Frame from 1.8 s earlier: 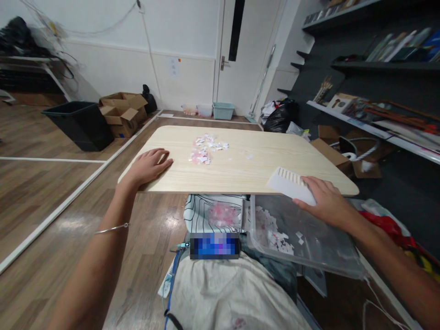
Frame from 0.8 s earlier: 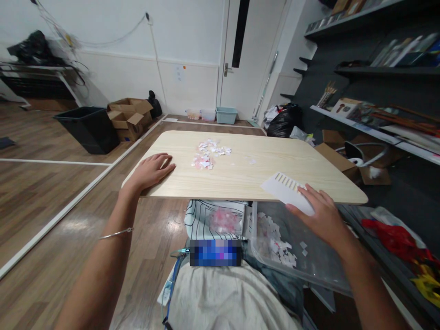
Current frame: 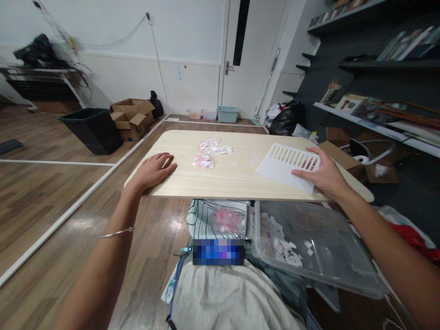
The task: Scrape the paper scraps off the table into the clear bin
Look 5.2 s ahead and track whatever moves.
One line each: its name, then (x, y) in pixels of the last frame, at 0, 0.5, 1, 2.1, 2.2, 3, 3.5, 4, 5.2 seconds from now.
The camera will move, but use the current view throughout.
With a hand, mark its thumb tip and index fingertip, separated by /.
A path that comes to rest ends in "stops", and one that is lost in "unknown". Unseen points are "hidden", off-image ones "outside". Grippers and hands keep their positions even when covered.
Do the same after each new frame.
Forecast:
white slotted plastic scraper: (289, 168) (279, 160) (282, 163) (283, 171) (283, 172) (293, 172) (287, 203) (288, 203) (318, 197)
right hand: (287, 170)/(300, 153) (282, 159)/(289, 158) (285, 161)/(288, 160) (288, 168)/(293, 165) (288, 167)/(293, 165) (299, 172)/(307, 169) (297, 201)/(301, 200) (297, 206)/(302, 205) (320, 190)/(329, 189)

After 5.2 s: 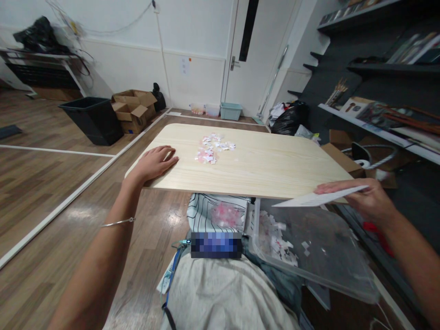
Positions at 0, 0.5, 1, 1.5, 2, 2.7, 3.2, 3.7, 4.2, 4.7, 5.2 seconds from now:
white slotted plastic scraper: (320, 197) (282, 160) (285, 169) (292, 171) (282, 185) (276, 203) (285, 147) (274, 159) (281, 166) stops
right hand: (322, 190)/(331, 190) (287, 162)/(295, 161) (296, 171)/(290, 172) (302, 179)/(302, 180) (285, 190)/(289, 193) (282, 208)/(286, 220) (293, 158)/(288, 153) (286, 164)/(279, 162) (293, 168)/(289, 167) (294, 169)/(287, 170) (298, 168)/(292, 170)

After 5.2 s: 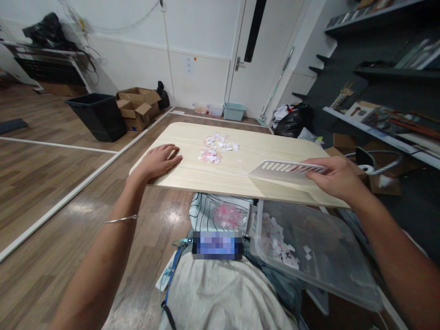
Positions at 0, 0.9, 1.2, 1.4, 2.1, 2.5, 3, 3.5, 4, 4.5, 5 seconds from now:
white slotted plastic scraper: (287, 171) (302, 184) (287, 176) (285, 175) (290, 172) (290, 172) (289, 173) (288, 177) (288, 177) (287, 173) (285, 174)
right hand: (302, 171)/(296, 173) (323, 183)/(316, 186) (304, 178)/(296, 180) (298, 178)/(290, 179) (303, 177)/(294, 168) (303, 178)/(299, 168) (299, 180)/(299, 174) (297, 181)/(298, 180) (298, 182)/(300, 181) (299, 176)/(294, 176) (297, 176)/(291, 175)

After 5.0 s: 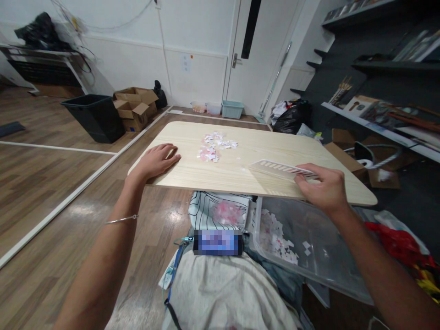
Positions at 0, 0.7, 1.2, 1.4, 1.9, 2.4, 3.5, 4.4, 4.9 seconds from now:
white slotted plastic scraper: (283, 171) (285, 176) (303, 177) (303, 182) (299, 172) (281, 166) (287, 153) (305, 195) (302, 176)
right hand: (295, 172)/(289, 172) (297, 178)/(297, 182) (318, 176)/(315, 178) (319, 181)/(316, 183) (311, 173)/(306, 168) (290, 166)/(287, 153) (292, 159)/(293, 136) (326, 200)/(309, 193) (312, 179)/(308, 181)

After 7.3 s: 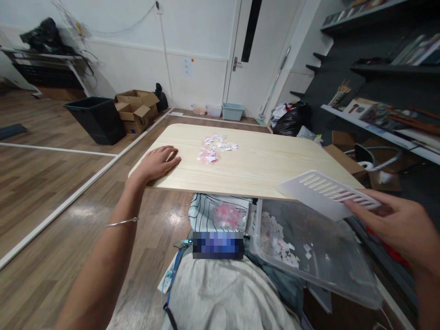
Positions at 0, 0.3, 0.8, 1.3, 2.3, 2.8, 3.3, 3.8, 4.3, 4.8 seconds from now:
white slotted plastic scraper: (323, 193) (277, 166) (248, 152) (247, 163) (255, 154) (255, 156) (263, 169) (262, 172) (258, 176) (252, 176)
right hand: (342, 202)/(339, 195) (285, 160)/(290, 152) (257, 146)/(259, 143) (254, 156)/(253, 150) (265, 150)/(264, 147) (263, 149)/(264, 148) (275, 161)/(276, 160) (274, 166)/(274, 164) (271, 168)/(268, 167) (264, 170)/(262, 169)

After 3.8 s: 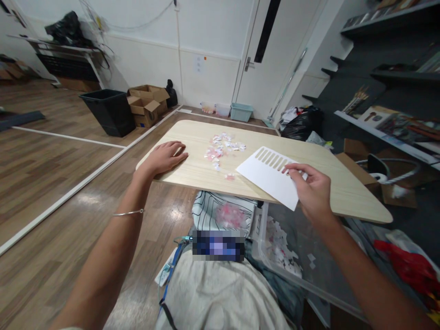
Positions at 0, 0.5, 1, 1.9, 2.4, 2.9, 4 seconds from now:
white slotted plastic scraper: (271, 175) (267, 178) (261, 178) (268, 174) (263, 175) (274, 173) (271, 166)
right hand: (285, 169)/(284, 168) (281, 172)/(278, 170) (274, 173)/(271, 172) (283, 167)/(284, 163) (272, 170)/(280, 159) (283, 167)/(291, 159) (279, 162)/(285, 152)

